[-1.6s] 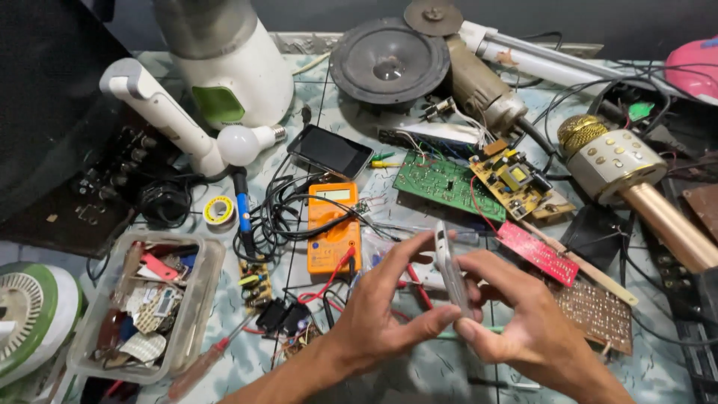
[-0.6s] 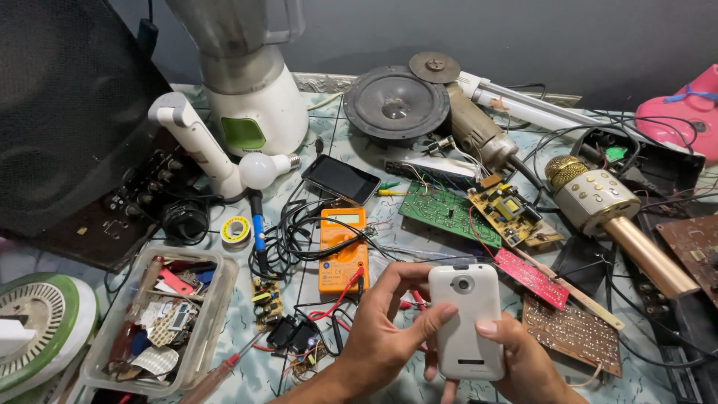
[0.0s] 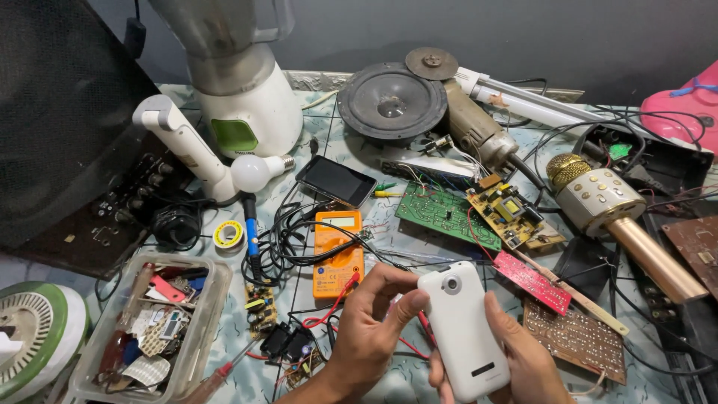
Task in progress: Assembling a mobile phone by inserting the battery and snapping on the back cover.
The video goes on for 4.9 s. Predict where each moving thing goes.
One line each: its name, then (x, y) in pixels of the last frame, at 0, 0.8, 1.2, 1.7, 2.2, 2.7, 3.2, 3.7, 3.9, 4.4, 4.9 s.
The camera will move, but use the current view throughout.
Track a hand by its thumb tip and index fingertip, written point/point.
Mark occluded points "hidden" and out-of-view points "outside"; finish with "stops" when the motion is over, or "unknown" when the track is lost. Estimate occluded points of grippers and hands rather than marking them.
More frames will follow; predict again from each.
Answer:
white mobile phone: (464, 331) (471, 333) (469, 331) (472, 333) (460, 332) (461, 342) (457, 319) (457, 317) (455, 315) (460, 317) (462, 317)
left hand: (423, 296)/(418, 290) (450, 337)/(449, 268) (457, 352)/(455, 265) (443, 348)/(457, 294) (430, 323)/(425, 264) (436, 328)/(438, 310) (433, 308)/(426, 287) (440, 317)/(433, 287) (441, 319)/(432, 285) (457, 339)/(435, 286) (456, 342)/(437, 283)
right hand: (493, 297)/(427, 340) (481, 291)/(431, 322) (481, 288)/(449, 336) (504, 327)/(459, 302) (490, 353)/(454, 303) (501, 376)/(452, 309) (482, 341)/(443, 280) (477, 340)/(438, 282) (474, 342)/(440, 282) (466, 338)/(449, 276) (468, 344)/(461, 277)

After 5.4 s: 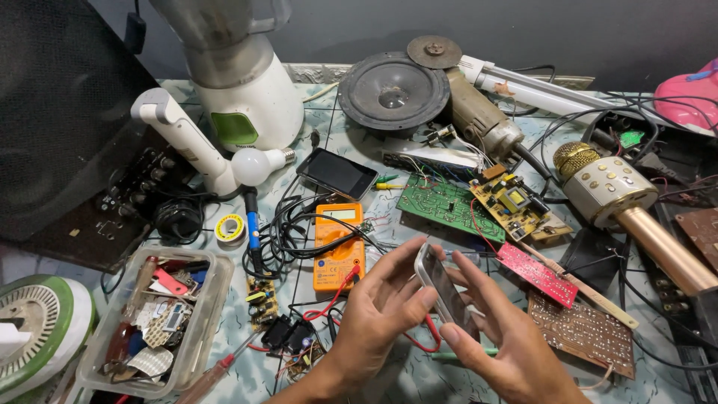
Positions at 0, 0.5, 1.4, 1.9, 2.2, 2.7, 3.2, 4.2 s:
white mobile phone: (445, 294) (465, 302) (479, 308) (496, 318) (502, 321) (505, 323) stops
left hand: (428, 294)/(426, 242) (475, 375)/(438, 243) (483, 362)/(469, 292) (491, 388)/(472, 324) (494, 395)/(482, 354) (479, 385)/(491, 382) (482, 393)/(498, 371) (478, 380)/(484, 378)
right hand: (448, 331)/(454, 258) (472, 309)/(429, 279) (506, 318)/(444, 270) (518, 294)/(453, 272) (528, 301)/(452, 275) (531, 308)/(450, 274) (533, 318)/(452, 276) (536, 322)/(453, 284)

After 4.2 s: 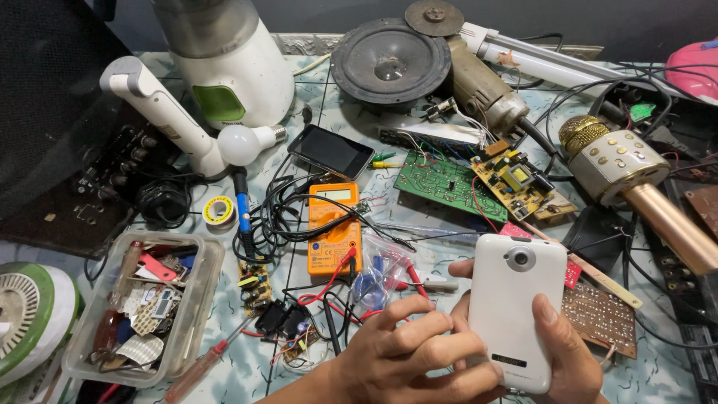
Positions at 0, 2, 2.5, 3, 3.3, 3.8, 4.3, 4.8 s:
white mobile phone: (516, 313) (477, 344) (477, 344) (481, 341) (478, 339) (482, 289) (476, 286) (446, 288)
left hand: (484, 368)/(490, 367) (434, 312)/(453, 276) (440, 309)/(457, 278) (443, 303)/(459, 276) (440, 299)/(455, 272) (444, 303)/(456, 258) (435, 283)/(446, 246) (409, 257)/(422, 235)

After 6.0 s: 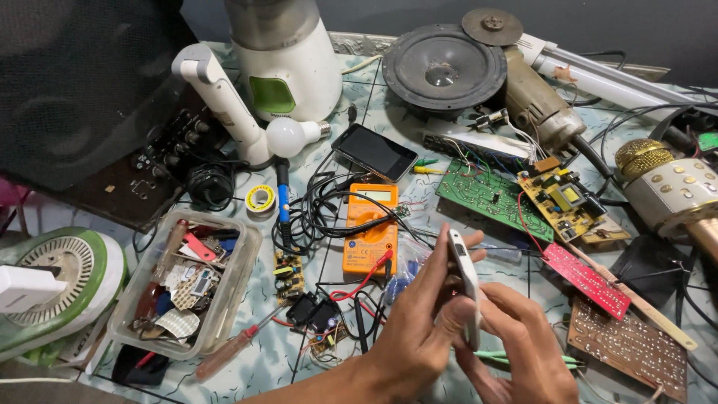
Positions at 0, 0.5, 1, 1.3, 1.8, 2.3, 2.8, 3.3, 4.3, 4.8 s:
white mobile phone: (464, 286) (444, 283) (445, 284) (445, 285) (442, 281) (441, 279) (441, 280) (442, 280) (443, 280) (447, 287)
left hand: (465, 305)/(450, 222) (405, 246)/(477, 253) (404, 245)/(487, 264) (403, 245)/(488, 264) (401, 243)/(485, 260) (402, 239)/(485, 258) (403, 237)/(485, 258) (403, 238)/(483, 258) (406, 239)/(485, 259) (409, 245)/(492, 269)
right hand: (457, 331)/(471, 300) (443, 339)/(493, 288) (445, 342)/(478, 307) (448, 339)/(457, 325) (452, 343)/(466, 313) (445, 344)/(455, 309) (446, 347)/(459, 302) (445, 341)/(459, 301) (448, 342)/(458, 300) (450, 345)/(448, 329)

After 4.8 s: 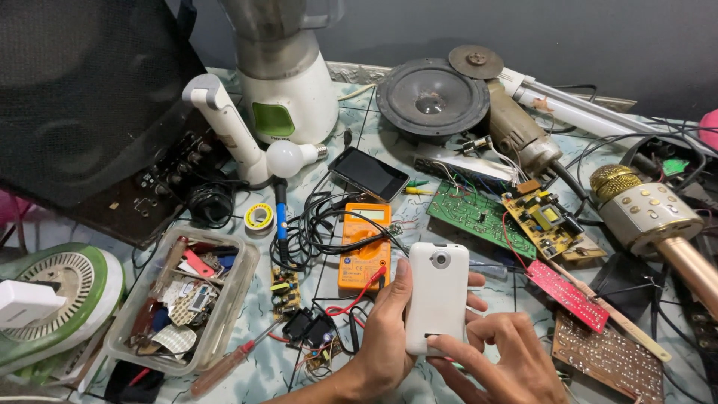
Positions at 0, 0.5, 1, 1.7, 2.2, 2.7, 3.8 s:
white mobile phone: (436, 299) (434, 296) (455, 322) stops
thin dark metal pry tool: hidden hidden hidden hidden outside outside (522, 276)
left hand: (400, 258)/(478, 281) (398, 259)/(474, 275) (421, 277)/(490, 302) (422, 274)/(478, 300) (418, 265)/(488, 295) (416, 267)/(492, 306) (419, 268)/(493, 320)
right hand: (440, 355)/(437, 339) (439, 361)/(430, 343) (473, 330)/(501, 279) (480, 321)/(486, 289) unknown

